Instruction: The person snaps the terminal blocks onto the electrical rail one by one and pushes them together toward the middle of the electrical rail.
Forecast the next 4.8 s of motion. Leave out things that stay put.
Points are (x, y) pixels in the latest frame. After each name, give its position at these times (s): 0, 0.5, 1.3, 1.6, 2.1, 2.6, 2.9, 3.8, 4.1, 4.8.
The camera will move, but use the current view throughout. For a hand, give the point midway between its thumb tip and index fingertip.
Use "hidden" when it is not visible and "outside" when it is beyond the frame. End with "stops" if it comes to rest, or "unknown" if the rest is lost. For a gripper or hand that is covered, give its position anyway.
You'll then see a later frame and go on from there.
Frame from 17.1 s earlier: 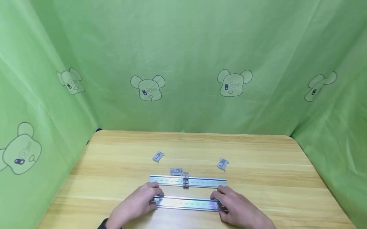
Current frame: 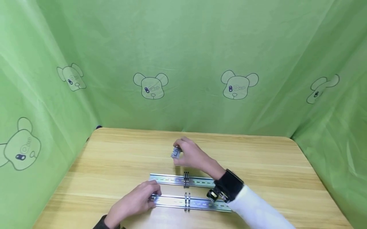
gray terminal block: (175, 153) (202, 169) (229, 196) (232, 202) (234, 205) (231, 205) (231, 205) (223, 204) (216, 203) (200, 202)
right hand: (184, 153) (209, 169) (237, 196) (240, 200) (241, 204) (239, 204) (239, 204) (231, 203) (223, 203) (208, 201)

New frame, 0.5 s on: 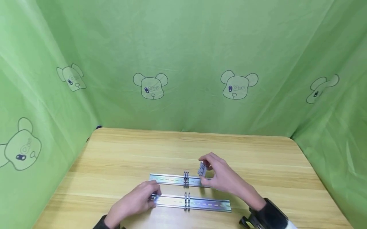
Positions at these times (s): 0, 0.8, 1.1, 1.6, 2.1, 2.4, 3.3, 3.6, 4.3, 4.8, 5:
gray terminal block: (202, 169) (229, 196) (232, 201) (233, 205) (231, 204) (231, 204) (223, 203) (215, 203) (200, 201) (193, 200) (191, 200)
right hand: (209, 169) (236, 196) (240, 200) (241, 204) (238, 204) (239, 204) (231, 203) (223, 202) (208, 201) (201, 200) (199, 200)

